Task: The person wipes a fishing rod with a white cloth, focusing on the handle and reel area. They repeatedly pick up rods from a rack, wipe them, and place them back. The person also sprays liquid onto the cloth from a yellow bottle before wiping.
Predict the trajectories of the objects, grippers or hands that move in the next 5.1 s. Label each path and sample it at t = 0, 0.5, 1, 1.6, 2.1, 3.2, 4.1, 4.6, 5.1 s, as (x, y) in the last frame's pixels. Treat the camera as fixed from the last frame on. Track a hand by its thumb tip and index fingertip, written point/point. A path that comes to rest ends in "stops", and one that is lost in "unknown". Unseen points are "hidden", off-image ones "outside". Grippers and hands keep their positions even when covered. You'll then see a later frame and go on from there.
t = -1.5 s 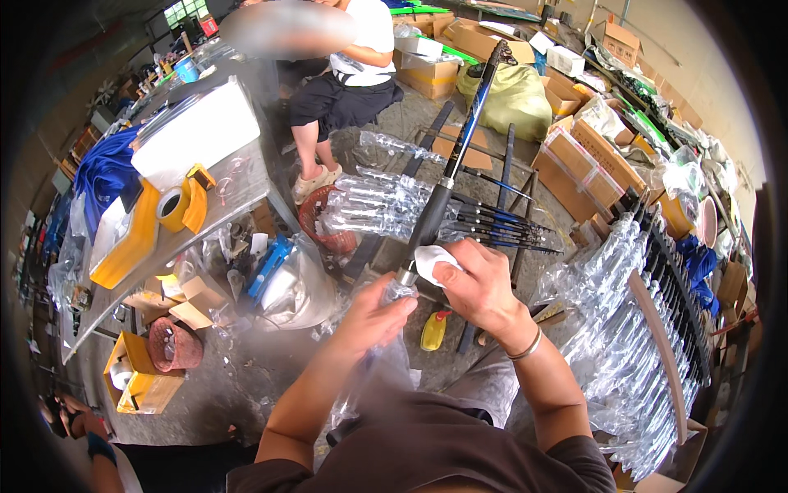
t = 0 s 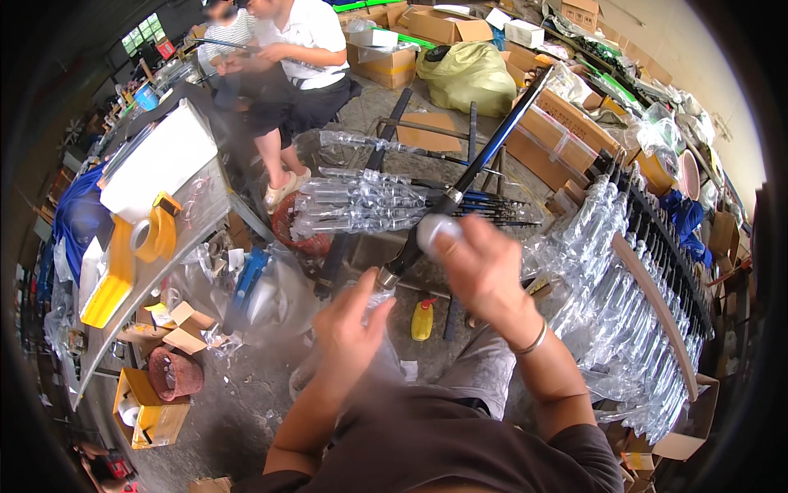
black and blue fishing rod: (421, 234) (427, 231) (436, 242) (434, 245) (444, 261) (436, 263) (437, 275) (441, 274) (415, 214)
white cloth: (436, 232) (505, 210) (472, 221) (481, 260) (487, 262) (473, 226) (474, 227) (510, 190) (497, 254)
left hand: (389, 299)/(375, 271) (390, 303)/(375, 274) (397, 318)/(390, 291) (394, 311)/(386, 284) (402, 330)/(416, 316) (398, 329)/(398, 308) (394, 348)/(399, 329) (401, 343)/(397, 314) (400, 287)/(395, 265)
right hand: (451, 252)/(442, 235) (501, 228)/(497, 206) (476, 236)/(471, 222) (477, 220)/(462, 228) (483, 236)/(463, 233) (485, 247)/(472, 230) (482, 239)/(476, 224) (506, 211)/(506, 190) (489, 252)/(484, 237)

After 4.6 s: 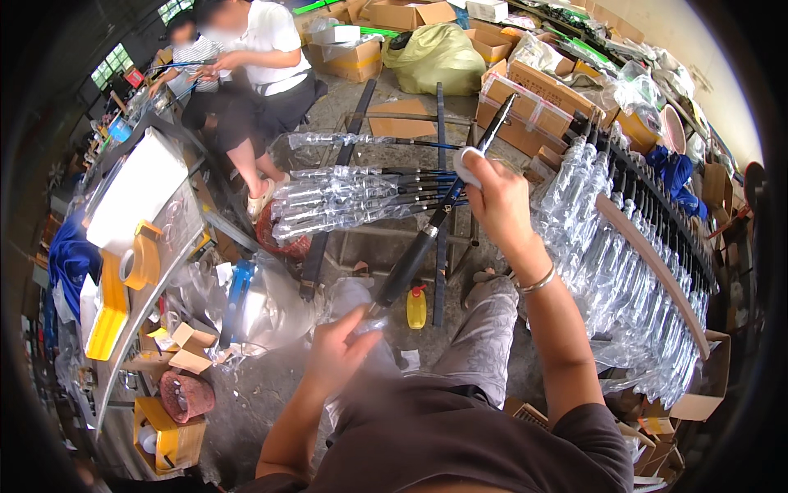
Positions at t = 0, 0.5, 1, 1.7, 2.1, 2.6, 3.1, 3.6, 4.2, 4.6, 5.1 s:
black and blue fishing rod: (410, 261) (373, 204) (359, 150) (397, 139) (484, 128) (633, 188) (613, 174) (610, 175) (611, 172) (612, 170) hidden
white cloth: (468, 164) (465, 233) (436, 287) (435, 287) (486, 285) (621, 245) (609, 213) (609, 212) (607, 224) (606, 221) (613, 229)
left hand: (379, 336)/(372, 307) (370, 280)/(363, 258) (371, 226)/(363, 206) (427, 224)/(393, 189) (465, 236)/(428, 174) (367, 295)/(360, 268) (367, 301)/(364, 279) stops
right hand: (469, 187)/(462, 165) (455, 232)/(448, 217) (425, 290)/(422, 278) (418, 304)/(427, 273) (466, 296)/(483, 265) (605, 246)/(614, 238) (595, 213)/(602, 215) (594, 212)/(601, 218) (597, 223)/(599, 222) (593, 217)/(598, 218) (603, 222)/(607, 219)

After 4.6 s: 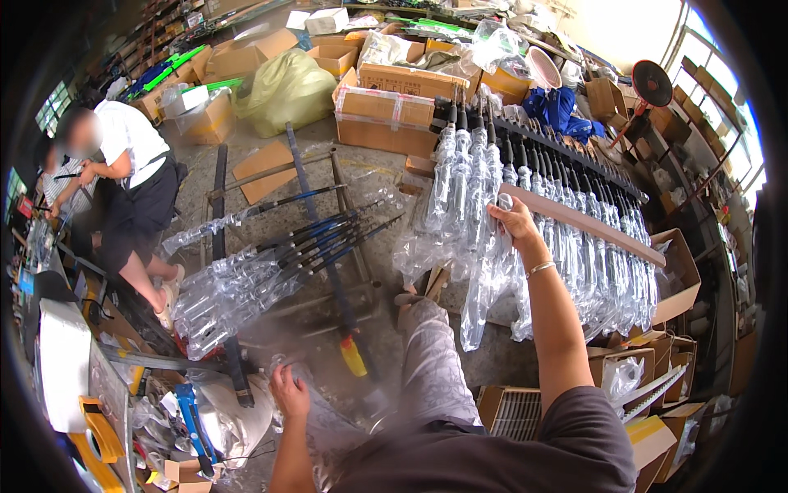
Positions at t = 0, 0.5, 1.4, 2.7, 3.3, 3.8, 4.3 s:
black and blue fishing rod: (250, 212) (250, 212) (250, 212) (237, 176) (253, 302) (257, 320) (230, 291)
white cloth: (504, 202) (514, 207) (322, 215) (283, 126) (246, 258) (247, 226) (299, 312)
left hand: (300, 381)/(289, 368) (302, 380)/(291, 367) (308, 382)/(295, 371) (305, 361)/(284, 345) (251, 360)/(244, 350) (265, 441)/(281, 398) (250, 394)/(255, 386)
right hand: (487, 206)/(494, 202) (500, 206)/(503, 198) (311, 225)/(316, 217) (285, 149)/(275, 117) (279, 275)/(233, 256) (274, 233)/(237, 228) (297, 304)/(279, 282)

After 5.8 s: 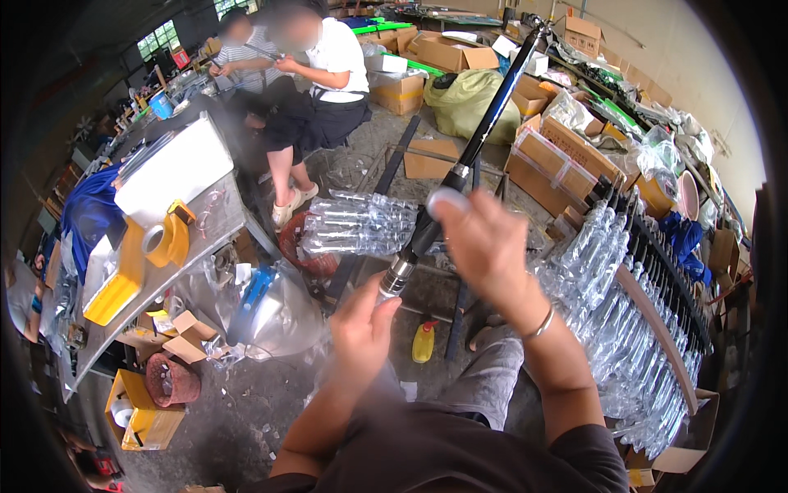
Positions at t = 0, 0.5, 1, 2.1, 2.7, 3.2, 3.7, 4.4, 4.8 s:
black and blue fishing rod: (431, 219) (434, 220) (437, 226) (440, 221) (445, 223) (443, 219) (426, 229) (433, 232) (438, 238)
white cloth: (446, 202) (459, 182) (461, 195) (445, 241) (442, 243) (433, 247) (441, 219) (450, 218) (460, 210)
left hand: (394, 298)/(386, 276) (396, 307)/(398, 286) (384, 302)/(418, 313) (386, 300)/(416, 315) (400, 309)/(409, 300) (401, 303)/(393, 283) (378, 298)/(365, 278) (398, 309)/(390, 289) (404, 313)/(398, 281)
right hand: (452, 226)/(439, 213) (462, 214)/(454, 199) (458, 224)/(447, 209) (452, 246)/(445, 231) (454, 248)/(445, 236) (451, 243)/(443, 229) (451, 235)/(444, 218) (457, 236)/(450, 224) (462, 236)/(456, 221)

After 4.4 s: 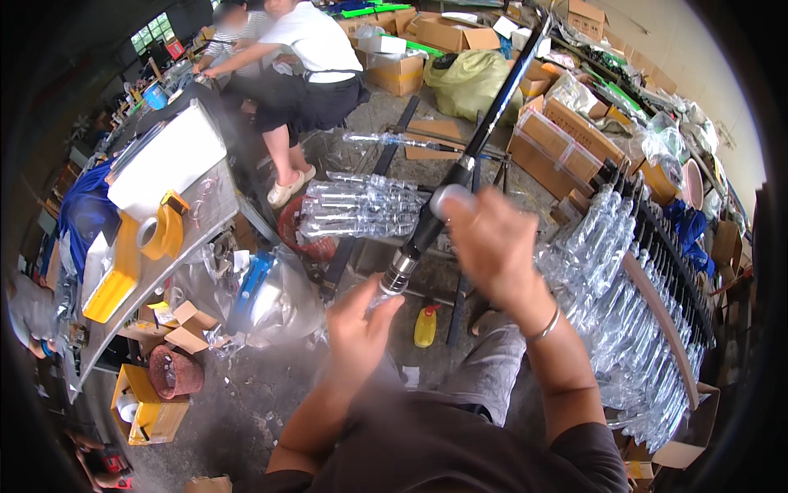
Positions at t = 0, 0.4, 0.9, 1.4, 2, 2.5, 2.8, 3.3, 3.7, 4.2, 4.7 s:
black and blue fishing rod: (433, 216) (438, 222) (447, 226) (448, 234) (458, 238) (456, 232) (454, 232) (455, 221) (446, 227) (436, 231) (449, 215)
white cloth: (451, 201) (461, 192) (482, 189) (480, 209) (498, 188) (489, 195) (485, 190) (446, 249) (480, 188) (463, 199) (436, 248)
left hand: (397, 298)/(387, 276) (402, 302)/(396, 267) (383, 303)/(426, 295) (382, 306)/(429, 311) (396, 313)/(428, 312) (391, 308)/(428, 300) (398, 303)/(421, 294) (404, 311)/(408, 282) (403, 311)/(395, 273) (387, 302)/(379, 268) (401, 304)/(389, 268)
right hand: (458, 220)/(450, 207) (463, 220)/(457, 204) (469, 219)/(464, 202) (479, 221)/(473, 202) (485, 221)/(483, 199) (481, 222)/(474, 209) (484, 217)/(478, 202) (465, 249)/(455, 236) (474, 223)/(469, 205) (460, 229)/(456, 213) (449, 251)/(441, 238)

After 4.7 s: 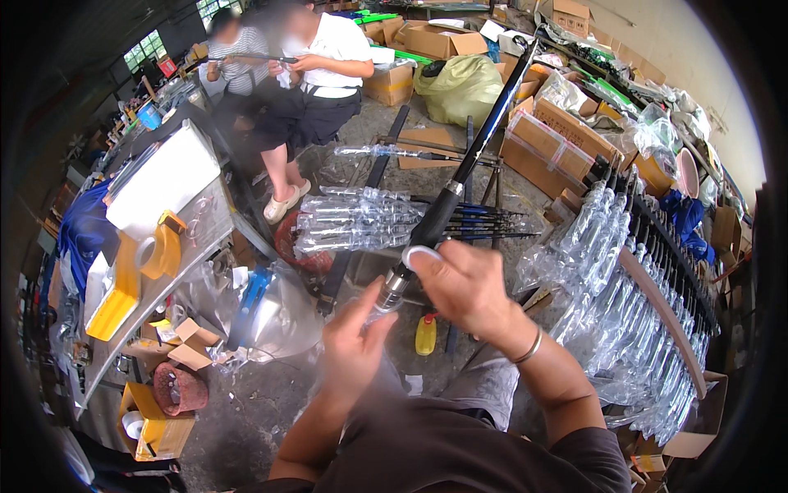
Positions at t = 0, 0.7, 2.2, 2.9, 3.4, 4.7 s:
black and blue fishing rod: (433, 222) (429, 242) (398, 216) (392, 216) (386, 222) (378, 227)
white cloth: (420, 256) (458, 197) (465, 277) (446, 327) (438, 261) (453, 248)
left hand: (391, 313)/(377, 278) (389, 320)/(402, 296) (376, 300)/(368, 270) (370, 299)/(363, 272) (364, 305)/(359, 274) (356, 307)/(352, 280)
right hand: (434, 258)/(424, 246) (448, 229)/(444, 215) (465, 224)/(451, 230) (445, 310)/(433, 302) (456, 265)/(443, 247) (474, 230)/(471, 216)

